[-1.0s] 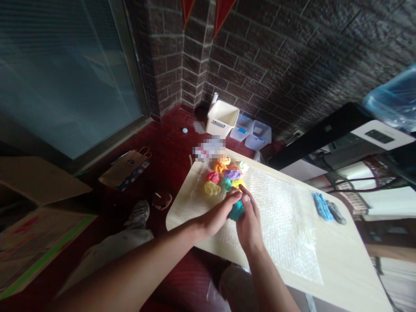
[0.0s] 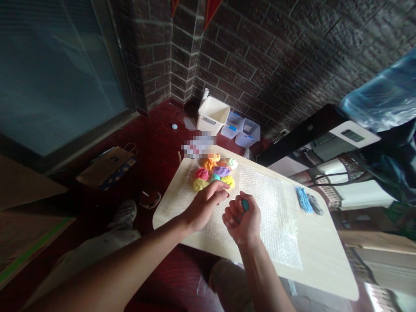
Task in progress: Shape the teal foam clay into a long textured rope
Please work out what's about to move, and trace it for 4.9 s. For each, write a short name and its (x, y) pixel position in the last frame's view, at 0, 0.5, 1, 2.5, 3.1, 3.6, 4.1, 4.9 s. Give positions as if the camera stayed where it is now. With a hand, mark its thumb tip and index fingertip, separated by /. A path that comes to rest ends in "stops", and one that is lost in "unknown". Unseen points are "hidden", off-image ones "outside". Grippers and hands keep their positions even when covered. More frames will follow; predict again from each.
teal foam clay: (245, 206) (242, 207) (239, 208) (231, 197) (231, 197) (225, 200) (230, 200) (228, 195)
left hand: (226, 191)/(231, 190) (228, 195)/(231, 191) (228, 195)/(231, 194) (226, 194)/(227, 184) (220, 187)/(222, 176) (220, 188)/(225, 184) (226, 188)/(226, 184) (229, 200)/(225, 188)
right hand: (240, 193)/(244, 212) (237, 193)/(242, 214) (234, 192)/(239, 213) (229, 206)/(230, 197) (259, 201)/(249, 205) unknown

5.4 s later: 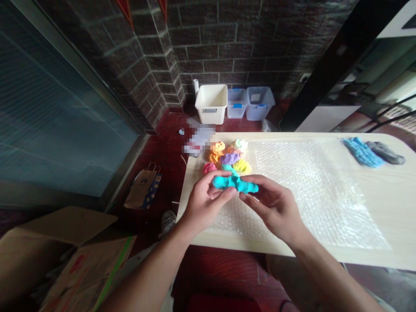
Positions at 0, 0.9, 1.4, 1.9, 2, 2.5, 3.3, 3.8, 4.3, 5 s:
teal foam clay: (235, 184) (236, 192) (241, 200) (240, 206) (239, 205) (243, 201) (244, 194) (242, 190) (241, 195) (239, 197)
left hand: (238, 191)/(232, 175) (238, 196)/(235, 185) (243, 205)/(241, 206) (239, 201)/(240, 218) (237, 199)/(238, 218) (239, 207)/(241, 213) (235, 195)/(229, 209) (237, 198)/(240, 200) (244, 198)/(245, 209) (235, 197)/(244, 210)
right hand: (242, 197)/(241, 180) (250, 191)/(243, 195) (245, 196)/(247, 203) (252, 197)/(249, 203) (252, 197)/(248, 203) (239, 215)/(236, 201) (248, 204)/(247, 190) (254, 191)/(251, 184) (251, 193)/(247, 193) (253, 191)/(247, 196)

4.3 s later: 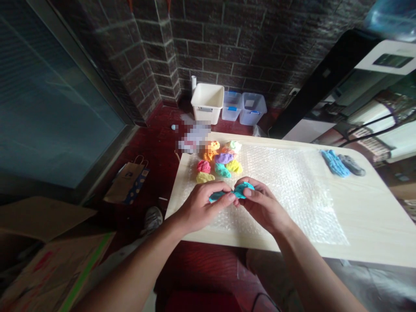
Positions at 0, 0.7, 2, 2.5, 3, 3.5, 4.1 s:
teal foam clay: (235, 192) (234, 194) (221, 186) (213, 190) (203, 189) (210, 188) (225, 191)
left hand: (237, 195)/(237, 206) (230, 193)/(237, 207) (240, 191)/(236, 181) (232, 195)/(225, 194) (227, 178)/(212, 198) (219, 167)/(208, 195) (242, 199)/(232, 189)
right hand: (244, 191)/(240, 191) (246, 189)/(240, 194) (234, 184)/(229, 195) (238, 181)/(232, 192) (232, 184)/(226, 198) (227, 187)/(223, 201) (244, 180)/(232, 181)

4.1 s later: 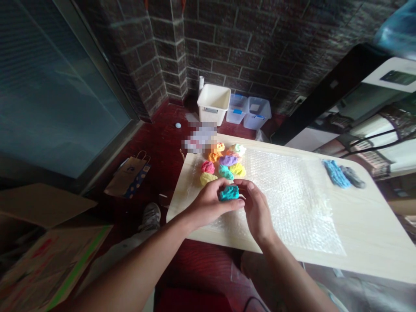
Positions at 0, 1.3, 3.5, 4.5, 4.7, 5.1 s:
teal foam clay: (229, 193) (234, 200) (229, 212) (232, 194) (236, 186) (220, 185)
left hand: (246, 203)/(236, 192) (230, 210)/(239, 178) (235, 225)/(234, 219) (236, 185)/(233, 185) (241, 186)/(237, 183) (232, 189)/(230, 189)
right hand: (248, 183)/(235, 184) (233, 190)/(237, 200) (228, 195)/(233, 214) (236, 189)/(231, 197) (241, 187)/(235, 197) (253, 181)/(236, 196)

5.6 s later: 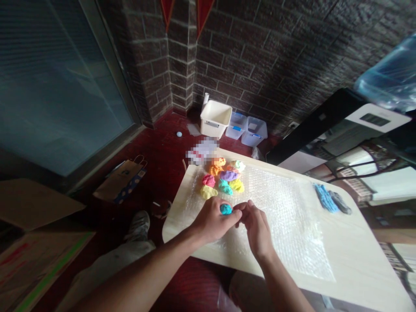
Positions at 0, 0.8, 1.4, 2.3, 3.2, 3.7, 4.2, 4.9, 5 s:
teal foam clay: (226, 209) (238, 208) (263, 212) (244, 216) (232, 220) (233, 223) (235, 224) (239, 225) (239, 224)
left hand: (241, 212)/(230, 226) (239, 222)/(236, 189) (238, 216)/(237, 201) (238, 228)/(236, 222) (235, 225)/(232, 228) (239, 233)/(237, 226) (241, 230)/(234, 233) stops
right hand: (248, 201)/(236, 212) (236, 205)/(228, 199) (253, 196)/(260, 212) (244, 195)/(241, 213) (232, 214)/(235, 224) (234, 210)/(243, 230) (236, 215)/(246, 233) (249, 213)/(244, 231) (253, 208)/(245, 227)

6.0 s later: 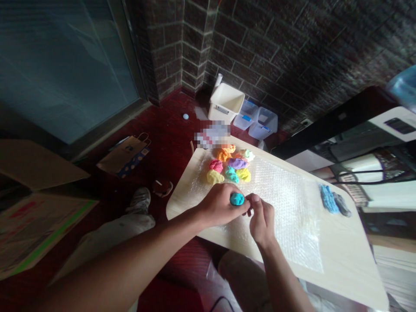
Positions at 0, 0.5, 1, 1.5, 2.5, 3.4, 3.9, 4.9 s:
teal foam clay: (237, 199) (235, 194) (230, 192) (230, 189) (240, 214) (242, 202) (236, 198) (238, 197)
left hand: (250, 204)/(244, 211) (251, 195)/(238, 210) (250, 189)/(238, 207) (248, 183)/(233, 203) (257, 197)/(258, 197) (257, 214)/(249, 197) (247, 206)/(244, 198) (247, 199)/(239, 195)
right hand: (254, 195)/(244, 213) (253, 194)/(243, 213) (251, 195)/(241, 212) (249, 195)/(238, 211) (238, 205)/(231, 211) (232, 203)/(233, 209) (236, 204)/(234, 206) (237, 200)/(240, 205)

